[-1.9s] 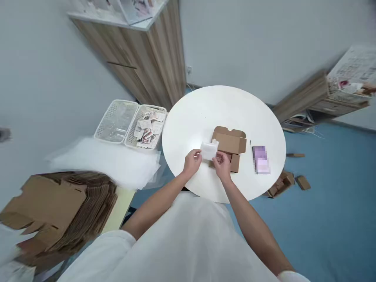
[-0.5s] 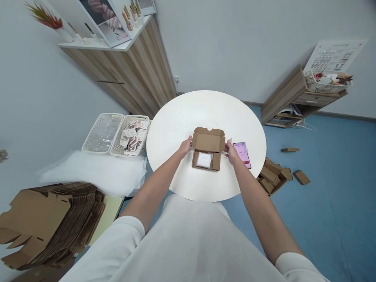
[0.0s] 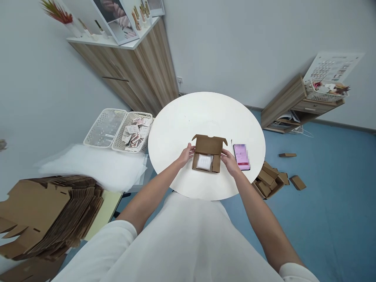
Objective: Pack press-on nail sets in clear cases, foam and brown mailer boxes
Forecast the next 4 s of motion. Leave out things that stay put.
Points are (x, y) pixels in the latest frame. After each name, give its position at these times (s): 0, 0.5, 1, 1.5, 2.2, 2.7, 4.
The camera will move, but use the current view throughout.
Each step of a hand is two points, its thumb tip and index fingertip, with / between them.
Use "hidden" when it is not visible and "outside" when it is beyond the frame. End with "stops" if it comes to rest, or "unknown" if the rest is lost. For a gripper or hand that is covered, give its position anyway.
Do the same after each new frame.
brown cardboard mailer box: (208, 155) (206, 164) stops
left hand: (189, 143)/(197, 147) (194, 158)/(196, 160) (194, 168)/(190, 161) (191, 179)/(194, 164) (195, 163)/(194, 158) (193, 167)/(195, 159) (190, 171)/(191, 162)
right hand: (222, 158)/(220, 149) (222, 163)/(217, 161) (216, 172)/(218, 167) (214, 183)/(216, 172) (220, 161)/(222, 171) (220, 165)/(217, 166) (214, 174)/(216, 166)

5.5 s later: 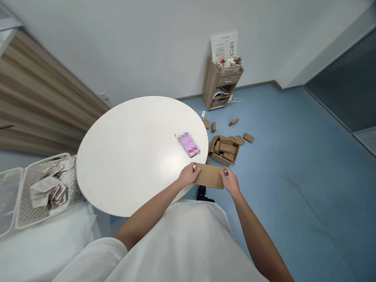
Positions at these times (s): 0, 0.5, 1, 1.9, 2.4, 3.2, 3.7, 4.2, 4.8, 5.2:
brown cardboard mailer box: (209, 175) (245, 140) hidden hidden hidden hidden hidden hidden hidden hidden
card of dark press-on nails: hidden hidden hidden hidden hidden (41, 201) (44, 198) (88, 192) (118, 189) (129, 186)
left hand: (199, 168)/(197, 164) (233, 153)/(228, 143) (191, 166)/(188, 160) (103, 241)/(99, 230) (49, 244)/(51, 238) (31, 209)/(35, 205) (31, 209)/(30, 201) (80, 201)/(86, 193) (109, 194)/(118, 189) (120, 194)/(114, 182)
right hand: (222, 172)/(223, 167) (251, 163)/(258, 157) (228, 157)/(231, 150) (129, 209)/(127, 203) (77, 216)/(77, 212) (47, 198)/(48, 195) (43, 201)/(50, 196) (86, 196)/(92, 193) (124, 196)/(126, 175) (133, 192)/(134, 176)

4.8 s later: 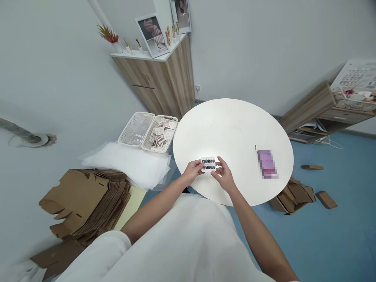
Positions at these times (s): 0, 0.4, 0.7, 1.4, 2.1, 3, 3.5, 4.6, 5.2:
card of dark press-on nails: (208, 164) (212, 166) (212, 166) (192, 161) (185, 157) (183, 147) stops
left hand: (206, 164)/(208, 164) (208, 168)/(204, 156) (207, 174)/(206, 157) (188, 166)/(189, 156) (181, 164)/(180, 154) (179, 157)/(179, 147) (180, 168)/(180, 163) (133, 153)/(130, 149) (129, 148)/(129, 141)
right hand: (213, 173)/(218, 158) (216, 174)/(219, 161) (216, 173)/(219, 161) (195, 168)/(196, 156) (186, 164)/(192, 155) (181, 157)/(187, 149) (185, 171)/(186, 166) (147, 154)/(148, 151) (137, 152)/(133, 146)

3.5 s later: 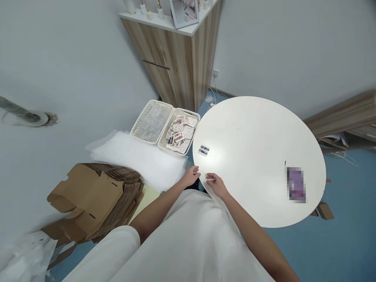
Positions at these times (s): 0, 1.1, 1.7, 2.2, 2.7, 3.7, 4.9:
clear hinged plastic case: hidden hidden (147, 139) (171, 144) (224, 172) (261, 190) (260, 193)
left hand: (201, 175)/(199, 168) (148, 151)/(145, 145) (143, 144)/(142, 134) (165, 144)/(165, 136) (221, 166)/(220, 161) (256, 188)/(252, 180) (257, 206)/(254, 183)
right hand: (208, 181)/(207, 174) (166, 156)/(165, 151) (152, 150)/(147, 141) (176, 147)/(180, 143) (234, 179)/(234, 178) (266, 207)/(269, 189) (265, 208)/(264, 194)

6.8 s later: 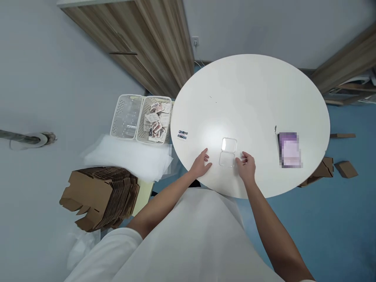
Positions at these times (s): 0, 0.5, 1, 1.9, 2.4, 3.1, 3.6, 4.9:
card of dark press-on nails: (183, 135) (184, 136) (185, 136) (226, 159) (226, 159) (225, 159) (231, 163) (192, 155)
clear hinged plastic case: (227, 153) (227, 153) (227, 153) (227, 153) (227, 152) (226, 153) (232, 156) (192, 155)
left hand: (210, 164)/(207, 150) (179, 140)/(179, 127) (179, 141)/(182, 130) (221, 166)/(224, 151) (221, 166)/(223, 152) (219, 162)/(218, 155) (221, 167)/(220, 157) (188, 160)/(187, 153)
right hand: (236, 159)/(241, 152) (188, 144)/(192, 135) (187, 143)/(190, 134) (230, 167)/(233, 153) (231, 167)/(231, 154) (231, 166)/(232, 155) (241, 153)/(237, 148) (196, 159)/(201, 150)

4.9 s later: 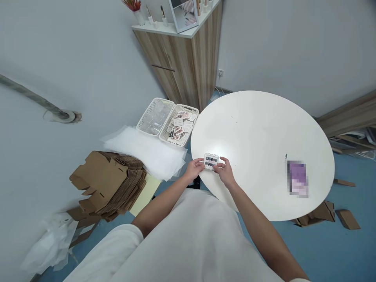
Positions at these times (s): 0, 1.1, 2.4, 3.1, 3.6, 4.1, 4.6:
card of dark press-on nails: (211, 161) (201, 137) stops
clear hinged plastic case: (211, 161) (201, 138) stops
white foam sheet: hidden hidden (144, 151) (147, 153) (144, 152) (174, 146) (228, 171)
left hand: (206, 165)/(205, 159) (200, 147)/(196, 138) (162, 166)/(160, 163) (151, 161)/(153, 162) (156, 162)/(156, 161) (172, 158)/(168, 154) (214, 170)/(215, 154)
right hand: (215, 166)/(219, 159) (203, 143)/(207, 139) (164, 165)/(160, 160) (158, 159)/(163, 152) (157, 152)/(152, 147) (191, 151)/(194, 141) (247, 182)/(246, 173)

